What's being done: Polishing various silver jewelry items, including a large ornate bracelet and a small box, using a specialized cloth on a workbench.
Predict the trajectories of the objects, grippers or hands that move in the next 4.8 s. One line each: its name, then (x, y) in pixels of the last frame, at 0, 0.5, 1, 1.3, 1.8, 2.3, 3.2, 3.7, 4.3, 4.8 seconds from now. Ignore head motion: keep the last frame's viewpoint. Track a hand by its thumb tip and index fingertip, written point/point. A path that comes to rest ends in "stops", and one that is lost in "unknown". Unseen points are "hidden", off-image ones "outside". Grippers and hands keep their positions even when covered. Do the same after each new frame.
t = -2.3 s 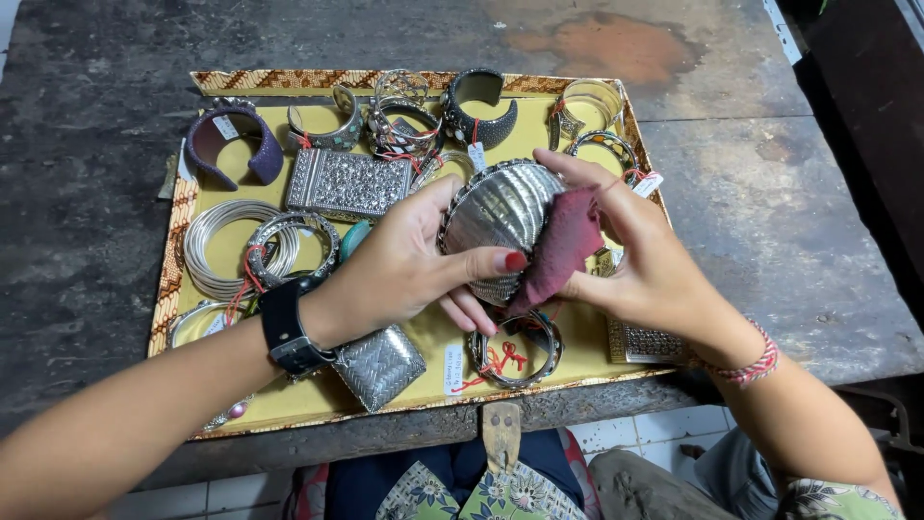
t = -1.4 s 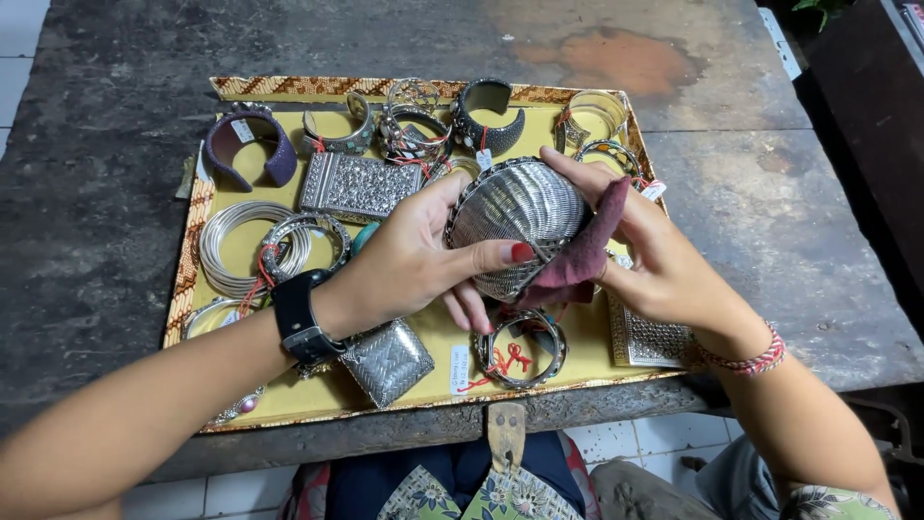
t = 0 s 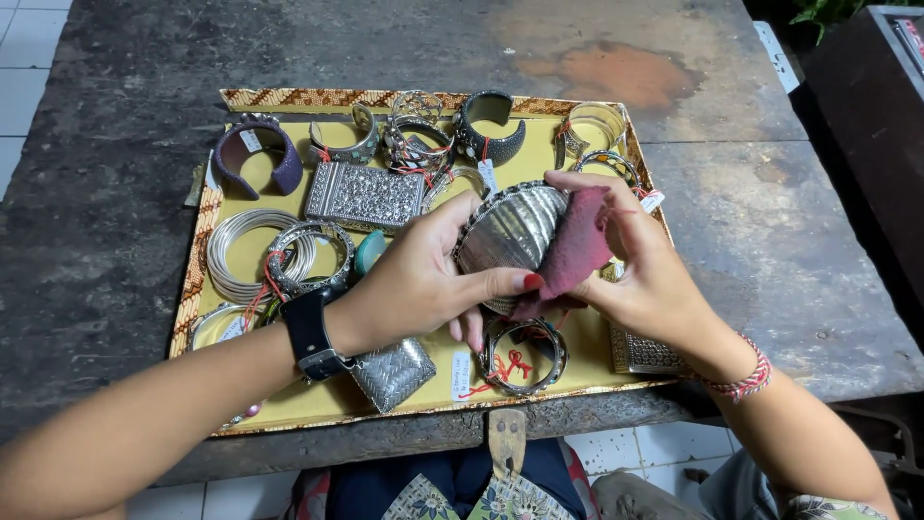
woven silver bowl: (520, 246) (521, 237) (518, 242) (524, 247) (528, 259) (523, 288) (524, 292) (522, 294) (526, 297) (524, 281)
maroon polishing cloth: (572, 248) (558, 273) (573, 246) (607, 220) (613, 236) (578, 261) (584, 269) (572, 272) (551, 296) (563, 261)
left hand: (530, 282)/(513, 237) (523, 269)/(480, 180) (517, 265)/(513, 226) (513, 267)/(491, 179) (520, 302)/(521, 240) (525, 338)/(504, 283) (528, 344)/(505, 285) (532, 344)/(502, 287) (520, 327)/(519, 285) (537, 337)/(498, 275)
right hand: (546, 272)/(554, 180) (533, 288)/(553, 168) (560, 251)/(562, 180) (604, 225)/(577, 160) (595, 249)/(585, 237) (583, 271)/(550, 239) (584, 299)/(563, 268) (572, 299)/(576, 279) (551, 314)/(546, 276) (562, 279)/(553, 215)

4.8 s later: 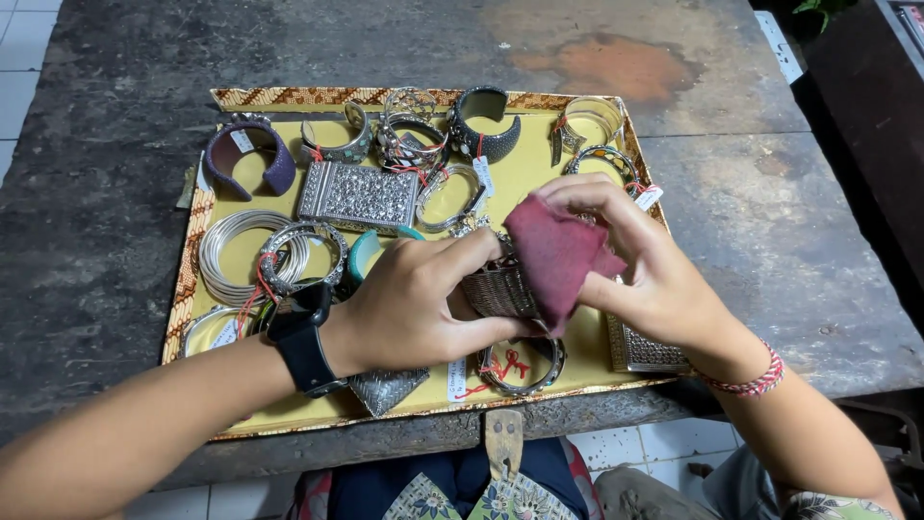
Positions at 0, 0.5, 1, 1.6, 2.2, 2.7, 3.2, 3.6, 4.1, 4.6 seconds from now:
woven silver bowl: (517, 279) (513, 246) (518, 243) (518, 246) (512, 222) (521, 238) (556, 171) (539, 170) (538, 166) (527, 158)
maroon polishing cloth: (556, 259) (590, 219) (598, 215) (599, 215) (605, 199) (657, 182) (643, 203) (596, 210) (599, 213) (518, 189)
left hand: (531, 336)/(490, 273) (524, 309)/(461, 266) (523, 311)/(463, 262) (521, 308)/(466, 263) (486, 255)/(485, 208) (499, 282)/(490, 249) (501, 253)/(521, 160) (475, 213)/(482, 207) (454, 193)/(464, 192) (464, 221)/(467, 202)
right hand: (555, 276)/(545, 211) (595, 218)/(546, 168) (594, 212)/(548, 158) (593, 214)/(550, 160) (584, 224)/(563, 212) (669, 181)/(636, 174) (584, 219)/(597, 199) (553, 223)/(559, 198) (556, 222)/(552, 176) (552, 184)/(482, 130)

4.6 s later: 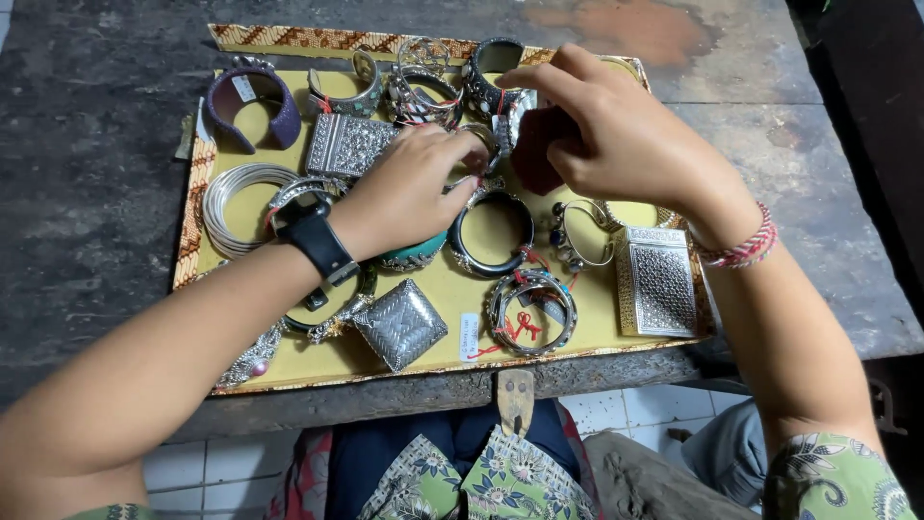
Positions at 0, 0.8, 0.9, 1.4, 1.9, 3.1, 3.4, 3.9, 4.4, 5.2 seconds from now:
maroon polishing cloth: (540, 149) (565, 137) (567, 130) (534, 160) (540, 153) (563, 139) (559, 162) (557, 167) (560, 189) (548, 197)
silver bracelet watch with rectangular face: (471, 152) (474, 149) (484, 140) (504, 167) (502, 182) (516, 137) (513, 139) (526, 143) (531, 155) (530, 156)
left hand: (479, 182)/(481, 163) (478, 158)/(490, 140) (483, 140)/(497, 124) (506, 175)/(524, 166) (508, 188)/(538, 167) (501, 176)/(509, 122) (501, 179)/(508, 126) (508, 178)/(517, 124) (518, 197)/(526, 142) (517, 190)/(536, 138)
right hand: (576, 144)/(506, 83) (594, 93)/(593, 108) (607, 92)/(594, 96) (533, 175)/(525, 154) (539, 168)/(544, 163) (556, 145)/(550, 128) (584, 156)/(559, 143) (547, 185)/(542, 147) (560, 171)/(533, 172) (547, 191)/(541, 174)

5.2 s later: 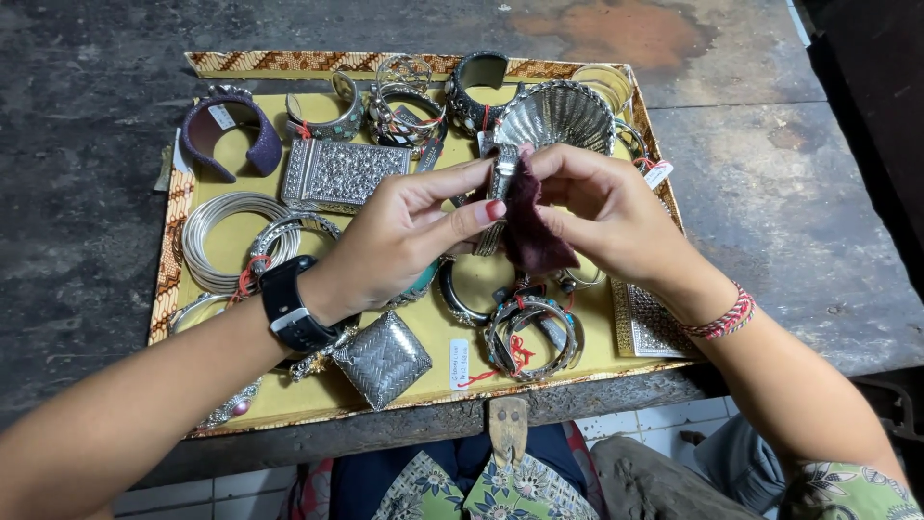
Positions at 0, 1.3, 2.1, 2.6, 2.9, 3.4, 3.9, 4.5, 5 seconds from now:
maroon polishing cloth: (531, 221) (537, 224) (543, 221) (527, 240) (526, 237) (515, 248) (505, 254) (504, 246) (509, 253)
silver bracelet watch with rectangular face: (498, 192) (511, 191) stops
left hand: (496, 218)/(516, 161) (501, 229)/(511, 171) (503, 240)/(523, 175) (502, 241)/(534, 190) (498, 240)/(519, 182) (483, 232)/(529, 203) (497, 241)/(521, 191) (483, 230)/(507, 184) (494, 235)/(523, 196)
right hand: (529, 215)/(523, 197) (545, 205)/(516, 200) (554, 189)/(527, 212) (515, 220)/(521, 238) (514, 212)/(520, 231) (509, 219)/(518, 234) (517, 215)/(515, 223) (520, 207)/(511, 224) (519, 214)/(525, 235)

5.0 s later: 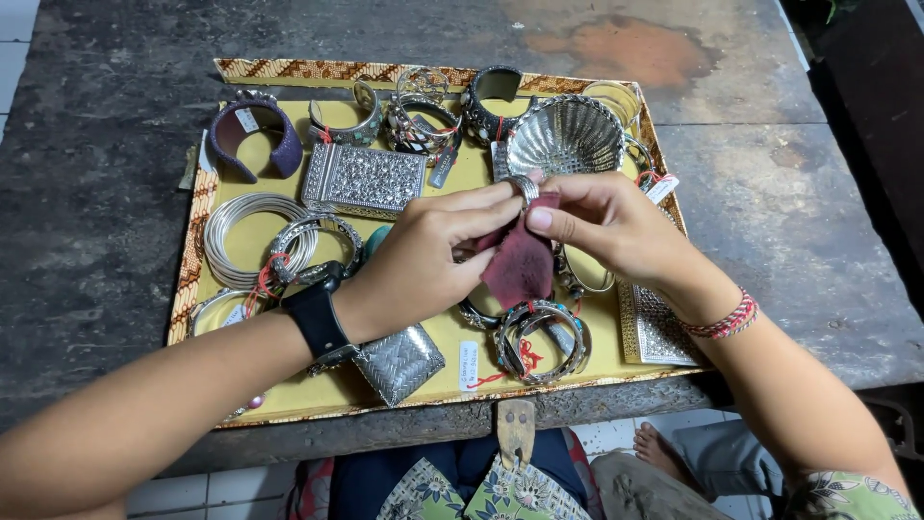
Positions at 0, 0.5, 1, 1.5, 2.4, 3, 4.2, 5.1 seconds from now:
maroon polishing cloth: (520, 257) (511, 264) (514, 255) (517, 244) (527, 235) (541, 227) (545, 208) (551, 214)
silver bracelet watch with rectangular face: (524, 195) (525, 197) (523, 191) (518, 182) (529, 184) (530, 178) (504, 192) (507, 211)
left hand: (506, 239)/(536, 202) (521, 246)/(541, 221) (471, 255)/(523, 198) (495, 250)/(519, 191) (514, 279)/(517, 175) (513, 273)/(514, 166) (509, 227)/(490, 150) (523, 237)/(516, 218)
right hand: (531, 219)/(536, 240) (515, 233)/(533, 246) (520, 224)/(532, 242) (523, 219)/(511, 222) (509, 235)/(551, 232) (510, 236)/(537, 233) (556, 206)/(517, 180) (558, 219)/(543, 240)

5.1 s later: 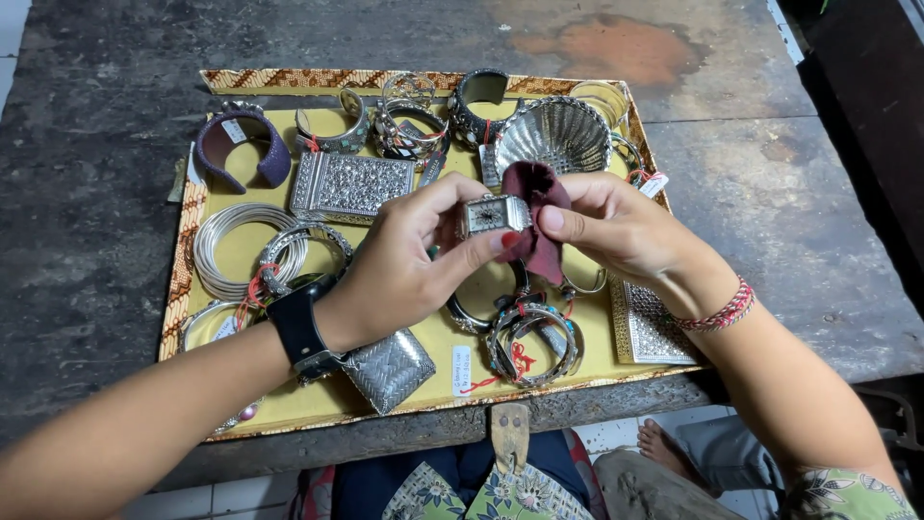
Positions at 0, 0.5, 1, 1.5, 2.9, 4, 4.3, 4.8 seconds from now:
maroon polishing cloth: (537, 217) (537, 227) (547, 248) (546, 252) (551, 239) (547, 253) stops
silver bracelet watch with rectangular face: (492, 215) (496, 231) (500, 247) (496, 244) (506, 250) stops
left hand: (508, 242)/(502, 222) (517, 257)/(496, 249) (524, 274)/(508, 258) (520, 270)/(503, 251) (525, 270)/(514, 246) (529, 271)/(524, 243) (525, 272)/(521, 241) (520, 275)/(505, 249)
right hand: (544, 222)/(530, 243) (540, 234)/(533, 255) (538, 244)/(542, 269) (527, 248)/(526, 268) (538, 233)/(537, 263) (531, 237)/(524, 265) (540, 247)/(530, 274) (533, 250)/(523, 277)

